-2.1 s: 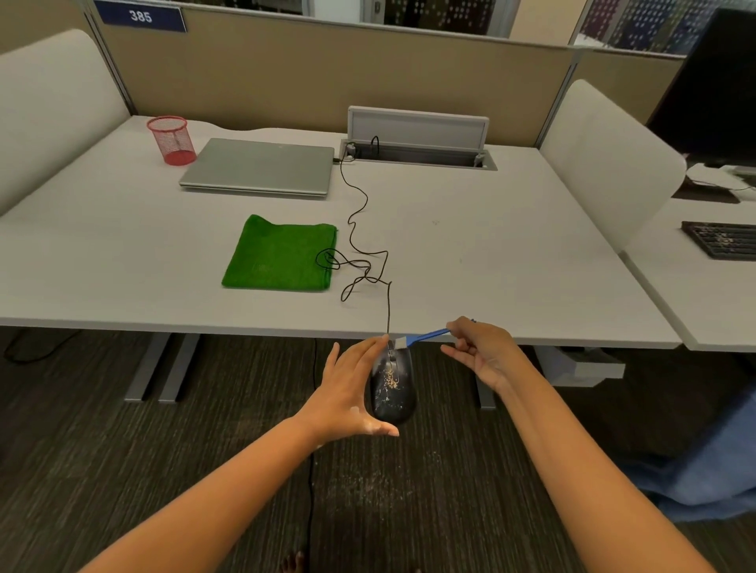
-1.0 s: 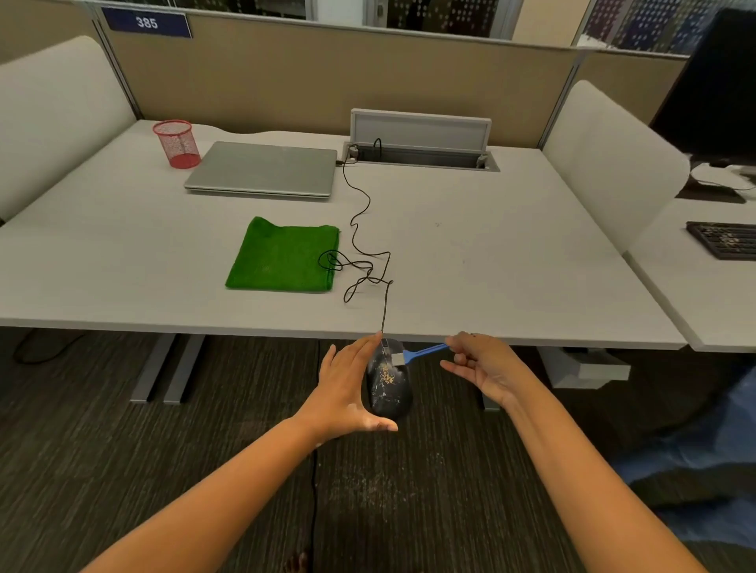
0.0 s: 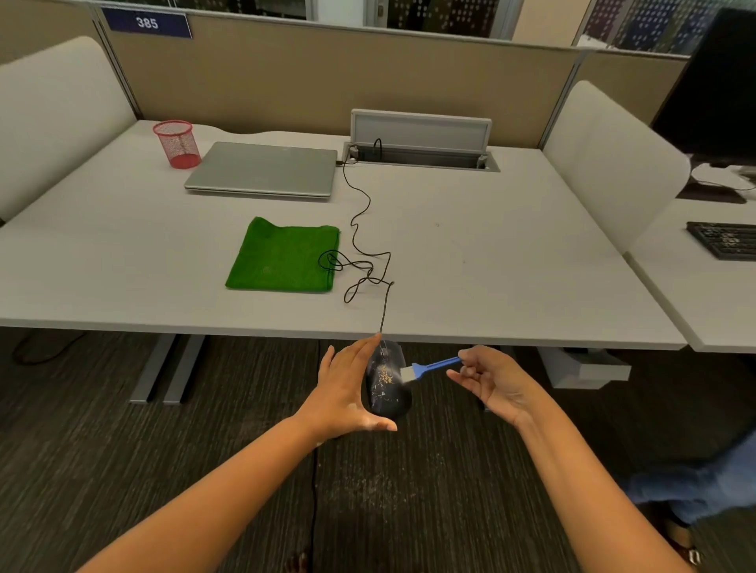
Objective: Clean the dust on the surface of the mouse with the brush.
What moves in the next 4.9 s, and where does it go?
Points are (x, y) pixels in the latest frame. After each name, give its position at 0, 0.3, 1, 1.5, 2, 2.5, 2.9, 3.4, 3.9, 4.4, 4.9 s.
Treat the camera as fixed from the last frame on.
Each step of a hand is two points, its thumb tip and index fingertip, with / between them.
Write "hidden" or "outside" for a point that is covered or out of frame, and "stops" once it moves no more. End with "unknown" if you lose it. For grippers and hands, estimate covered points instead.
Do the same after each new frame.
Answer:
black wired mouse: (389, 379) (385, 374) (382, 367) (387, 371) (384, 369) (382, 363) (381, 366) (382, 366) (380, 365) (385, 358) (384, 356)
small blue brush: (430, 367) (431, 376) (434, 379) (401, 379) (419, 358) (398, 357) (420, 348) (387, 378) (412, 348) (412, 343) (415, 336)
left hand: (400, 425)/(378, 331) (399, 420)/(372, 325) (400, 408)/(364, 318) (404, 415)/(368, 319) (404, 412)/(366, 316) (401, 406)/(362, 312) (400, 407)/(363, 314) (400, 407)/(363, 314) (398, 405)/(362, 314) (402, 400)/(368, 309) (400, 400)/(367, 306)
right hand: (456, 355)/(460, 353) (455, 365)/(463, 365) (460, 369)/(470, 374) (416, 361)/(436, 367) (429, 341)/(447, 347) (412, 338)/(426, 345) (434, 332)/(454, 339) (390, 364)/(409, 362) (420, 332)/(439, 336) (430, 326)/(450, 331) (429, 320)/(450, 324)

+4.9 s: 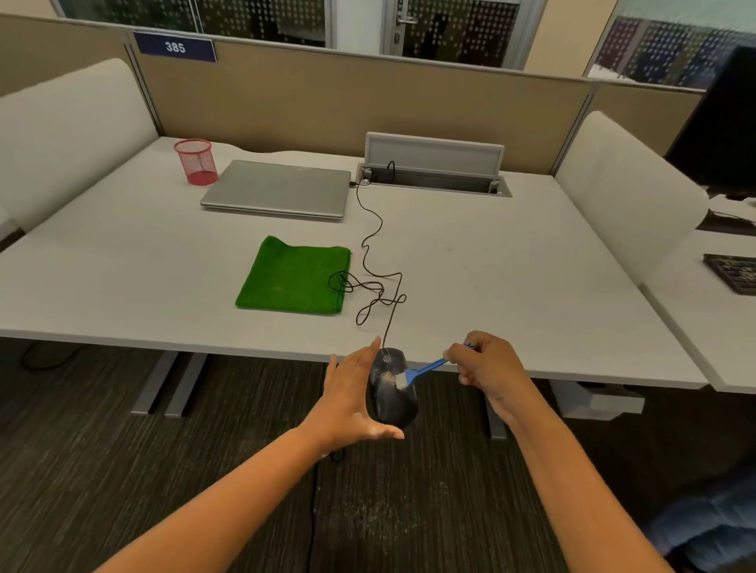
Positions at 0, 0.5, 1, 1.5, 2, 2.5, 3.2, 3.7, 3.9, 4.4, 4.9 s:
small blue brush: (426, 369) (408, 367) (425, 364) (421, 357) (406, 379) (443, 352) (424, 342) (418, 345) (421, 342) (431, 336) (426, 351)
left hand: (408, 434)/(378, 335) (407, 432)/(381, 333) (409, 432)/(384, 333) (410, 431)/(385, 332) (411, 438)/(389, 336) (411, 434)/(385, 332) (414, 440)/(396, 339) (418, 436)/(393, 334) (416, 429)/(388, 326) (417, 432)/(388, 330) (415, 435)/(391, 333)
right hand: (441, 352)/(463, 358) (421, 347)/(439, 353) (438, 347)/(462, 355) (437, 342)/(455, 349) (413, 357)/(433, 359) (457, 338)/(475, 344) (437, 325)/(451, 332) (429, 334)/(442, 343) (436, 331)/(448, 340) (451, 329)/(461, 337) (434, 337)/(454, 340)

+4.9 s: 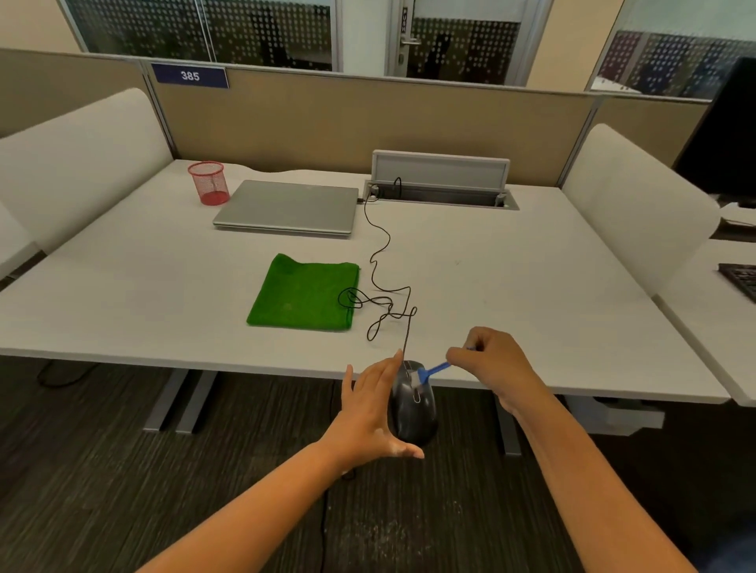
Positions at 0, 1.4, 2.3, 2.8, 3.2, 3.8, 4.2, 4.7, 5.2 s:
small blue brush: (437, 369) (430, 365) (444, 377) (442, 361) (446, 360) (447, 356) (442, 348) stops
left hand: (428, 454)/(401, 350) (429, 457)/(402, 351) (431, 450)/(401, 346) (430, 453)/(403, 350) (434, 456)/(412, 355) (433, 458)/(415, 354) (435, 459)/(421, 352) (429, 456)/(420, 355) (433, 450)/(415, 348)
right hand: (445, 354)/(465, 358) (435, 349)/(453, 352) (447, 352)/(467, 356) (446, 341)/(465, 346) (451, 340)/(471, 345) (455, 336)/(473, 340) (449, 335)/(464, 340) (448, 329)/(466, 332) (449, 332)/(469, 333)

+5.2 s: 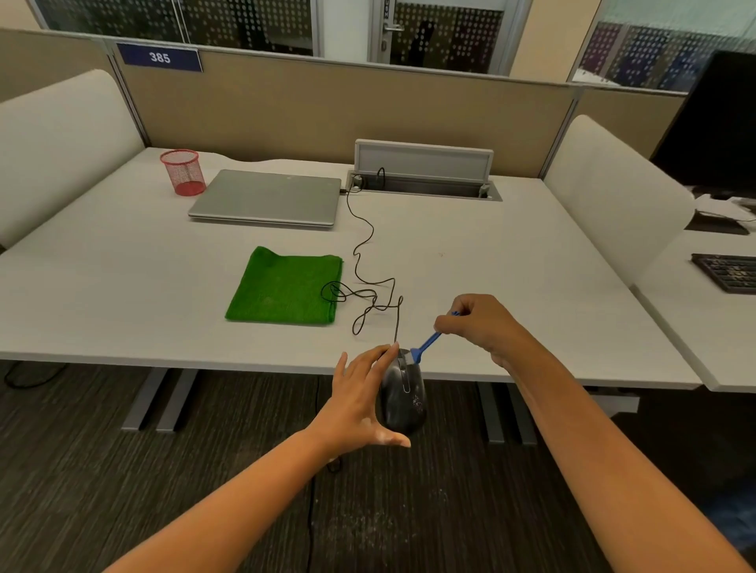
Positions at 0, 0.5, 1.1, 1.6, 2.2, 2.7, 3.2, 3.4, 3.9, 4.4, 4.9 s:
small blue brush: (429, 341) (424, 350) (424, 362) (419, 353) (434, 361) (427, 370) (450, 366) (424, 388) (411, 375) (413, 341) (421, 326)
left hand: (416, 444)/(398, 342) (413, 427)/(386, 331) (414, 429)/(392, 333) (416, 428)/(393, 332) (413, 428)/(387, 331) (415, 423)/(385, 333) (418, 427)/(384, 332) (420, 427)/(386, 333) (419, 434)/(389, 335) (424, 443)/(396, 339) (424, 443)/(399, 343)
right hand: (432, 325)/(452, 326) (428, 331)/(446, 334) (420, 346)/(438, 344) (416, 338)/(433, 337) (433, 344)/(451, 344) (437, 354)/(460, 358) (461, 351)/(483, 358) (435, 373)/(452, 372) (410, 359)/(427, 354) (410, 327)/(427, 325) (422, 307)/(440, 308)

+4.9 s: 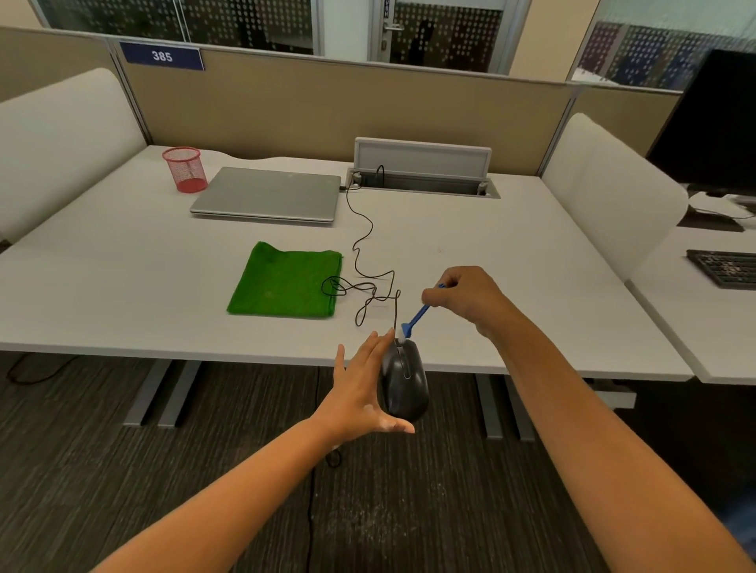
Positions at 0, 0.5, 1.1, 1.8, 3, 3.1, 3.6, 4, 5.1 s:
black wired mouse: (404, 380) (409, 388) (411, 393) stops
small blue brush: (418, 315) (422, 319) (426, 328) (457, 354) (444, 371) (448, 380) (443, 375) (446, 366) (450, 368)
left hand: (421, 429)/(397, 332) (421, 440)/(406, 336) (423, 445)/(406, 341) (430, 447)/(408, 343) (432, 446)/(411, 344) (430, 446)/(411, 345) stops
right hand: (419, 297)/(436, 297) (421, 303)/(436, 302) (429, 311)/(445, 310) (471, 339)/(483, 342) (449, 354)/(468, 356) (446, 361)/(464, 359) (445, 360)/(461, 356) (450, 355)/(466, 352) (453, 360)/(469, 361)

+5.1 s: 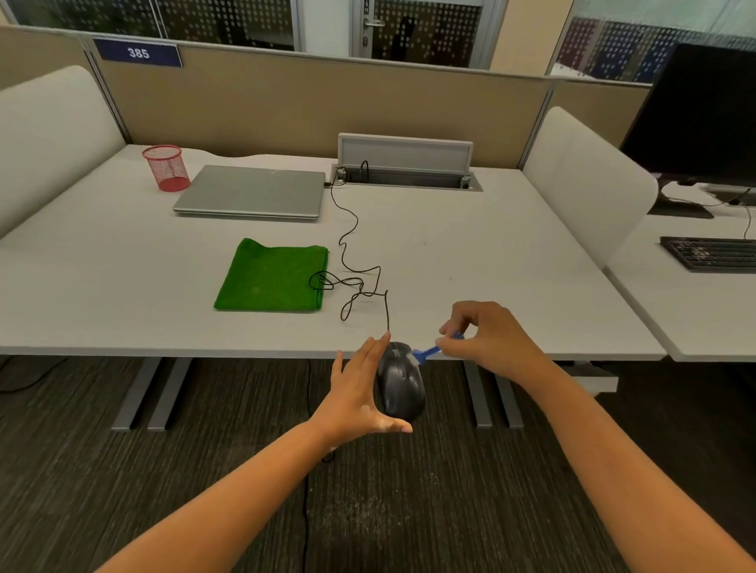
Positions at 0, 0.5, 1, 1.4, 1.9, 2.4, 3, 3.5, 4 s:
black wired mouse: (400, 382) (399, 377) (401, 378) (386, 365) (368, 335) (374, 278) (405, 261) (402, 273) (397, 275)
small blue brush: (432, 351) (447, 351) (426, 337) (432, 321) (423, 302) (422, 279) (439, 250) (436, 238) (435, 247)
left hand: (417, 427)/(391, 334) (417, 425)/(389, 330) (416, 426)/(395, 333) (403, 413)/(374, 320) (382, 380)/(369, 295) (388, 317)/(369, 242) (417, 295)/(397, 236) (410, 305)/(396, 248) (401, 304)/(391, 251)
right hand: (435, 343)/(450, 343) (467, 340)/(491, 343) (443, 329)/(464, 336) (452, 313)/(463, 323) (442, 300)/(444, 310) (441, 278)/(442, 288) (454, 253)/(456, 261) (449, 242)/(450, 250) (448, 249)/(449, 258)

